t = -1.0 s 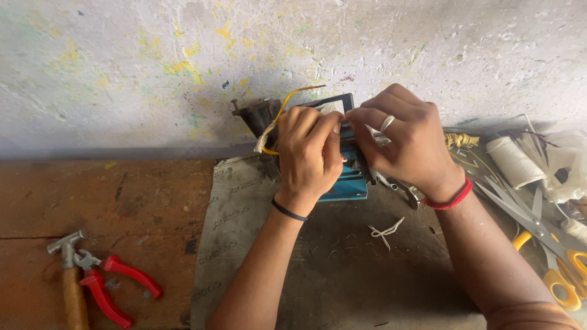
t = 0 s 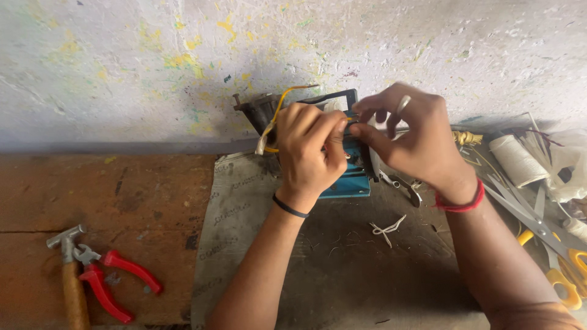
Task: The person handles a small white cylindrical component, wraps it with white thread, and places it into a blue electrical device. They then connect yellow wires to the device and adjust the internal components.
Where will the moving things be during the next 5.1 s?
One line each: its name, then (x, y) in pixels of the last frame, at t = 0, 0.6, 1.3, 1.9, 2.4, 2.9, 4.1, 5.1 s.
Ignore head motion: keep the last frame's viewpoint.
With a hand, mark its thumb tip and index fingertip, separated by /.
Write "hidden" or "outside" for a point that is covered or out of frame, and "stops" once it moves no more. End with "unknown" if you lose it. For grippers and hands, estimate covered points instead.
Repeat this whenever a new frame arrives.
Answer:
yellow wires: (277, 110) (281, 111) (282, 112) (284, 112) (290, 114) (285, 113) (294, 115) (302, 238)
left hand: (340, 119)/(342, 120) (343, 122)/(336, 133) (340, 123)/(337, 131) (346, 124)/(342, 129) (344, 132)/(337, 141) (340, 121)/(334, 131) (346, 138)/(337, 147) (239, 108)/(241, 102)
right hand: (356, 128)/(361, 111) (362, 125)/(356, 118) (363, 129)/(356, 121) (362, 128)/(363, 121) (352, 140)/(363, 138) (363, 126)/(365, 117) (346, 150)/(352, 136) (471, 46)/(441, 75)

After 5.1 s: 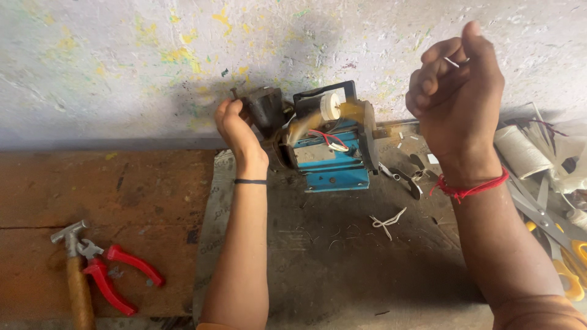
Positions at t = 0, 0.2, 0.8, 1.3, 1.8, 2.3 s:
blue electric water pump: (316, 140) (315, 139) (323, 156) (320, 165) (321, 168) (327, 166)
left hand: (237, 102)/(239, 96) (236, 95)/(245, 92) (246, 97)/(249, 103) (247, 97)/(274, 68) (231, 81)/(278, 87) (251, 90)/(256, 100)
right hand: (475, 36)/(443, 67) (408, 58)/(384, 74) (349, 182)/(343, 134) (344, 213)/(337, 129) (358, 202)/(350, 167) (374, 170)/(356, 133)

